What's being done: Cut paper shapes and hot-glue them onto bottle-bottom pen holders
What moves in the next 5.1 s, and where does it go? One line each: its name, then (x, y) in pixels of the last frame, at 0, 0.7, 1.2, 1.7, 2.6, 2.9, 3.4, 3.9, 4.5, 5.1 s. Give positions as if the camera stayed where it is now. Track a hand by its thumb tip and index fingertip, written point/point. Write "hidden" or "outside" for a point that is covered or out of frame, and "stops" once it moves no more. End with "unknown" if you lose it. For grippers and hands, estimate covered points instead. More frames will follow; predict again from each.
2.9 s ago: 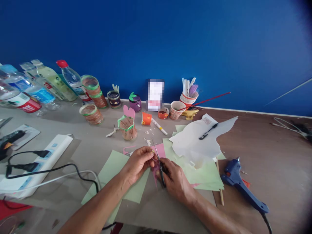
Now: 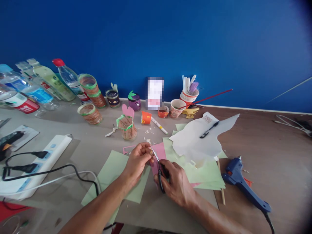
right hand: (160, 174)/(158, 170) (159, 173)/(158, 169) (160, 173)/(158, 168) (161, 173)/(157, 167) (163, 169)/(160, 160) (161, 174)/(159, 167) stops

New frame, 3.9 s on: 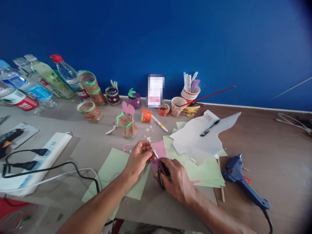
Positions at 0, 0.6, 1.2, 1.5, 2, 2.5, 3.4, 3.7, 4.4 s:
left hand: (155, 151)/(151, 145) (156, 149)/(150, 146) (155, 147)/(153, 147) (158, 151)/(155, 155) (156, 152)/(154, 156) (155, 151)/(153, 155) (157, 153)/(154, 156) stops

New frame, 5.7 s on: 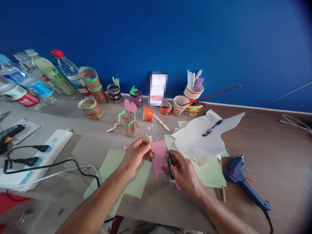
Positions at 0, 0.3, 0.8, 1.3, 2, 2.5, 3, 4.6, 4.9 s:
black-handled scissors: (169, 160) (171, 159) (176, 156) (172, 159) (169, 163) (170, 168) stops
small pale paper cutout: (151, 144) (150, 140) (152, 144) (154, 147) (158, 152) (158, 154) hidden hidden hidden
left hand: (153, 145)/(150, 147) (150, 143)/(150, 139) (155, 146)/(156, 143) (157, 151)/(158, 146) (156, 153)/(162, 150) (155, 154)/(162, 153) (154, 156)/(159, 154) (152, 154)/(156, 150) (158, 164)/(160, 165)
right hand: (166, 163)/(165, 155) (168, 161)/(166, 153) (171, 159)/(170, 151) (175, 165)/(174, 157) (175, 172)/(176, 164) (215, 129)/(211, 126) (213, 130)/(212, 126) (274, 121)/(285, 113) (209, 145)/(214, 145)

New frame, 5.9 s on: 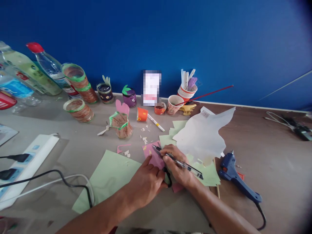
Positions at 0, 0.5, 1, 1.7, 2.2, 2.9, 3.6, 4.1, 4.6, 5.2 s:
black pen: (178, 162) (175, 159) (174, 159) (173, 160) (172, 160) (172, 160) (174, 157) (169, 160) stops
left hand: (167, 183)/(161, 179) (168, 183)/(161, 179) (168, 184)/(162, 179) (167, 184)/(162, 177) (168, 184)/(162, 178) (168, 185)/(162, 179) (167, 184)/(161, 179) (168, 184)/(162, 179) (159, 169)/(152, 172) (164, 176)/(158, 174)

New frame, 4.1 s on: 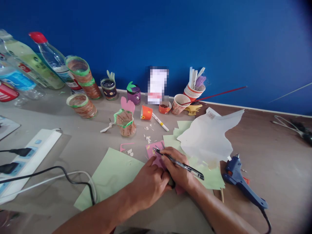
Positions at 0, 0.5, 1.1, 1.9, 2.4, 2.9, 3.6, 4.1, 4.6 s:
left hand: (171, 186)/(165, 180) (162, 170)/(155, 172) (167, 177)/(161, 175) (166, 177)/(163, 171) stops

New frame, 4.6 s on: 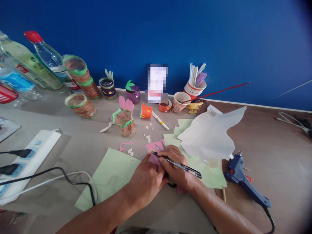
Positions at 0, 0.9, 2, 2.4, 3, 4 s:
black pen: (177, 164) (177, 164) (185, 164) (191, 162) (188, 153) (187, 165)
left hand: (167, 176)/(164, 170) (167, 176)/(163, 171) (167, 177)/(161, 175) (166, 176)/(159, 176) (148, 151)/(152, 148) (146, 151)/(152, 151)
right hand: (162, 156)/(157, 158) (162, 156)/(157, 158) (168, 154)/(164, 152) (182, 148)/(176, 140) (191, 150)/(180, 145) (195, 150)/(183, 139)

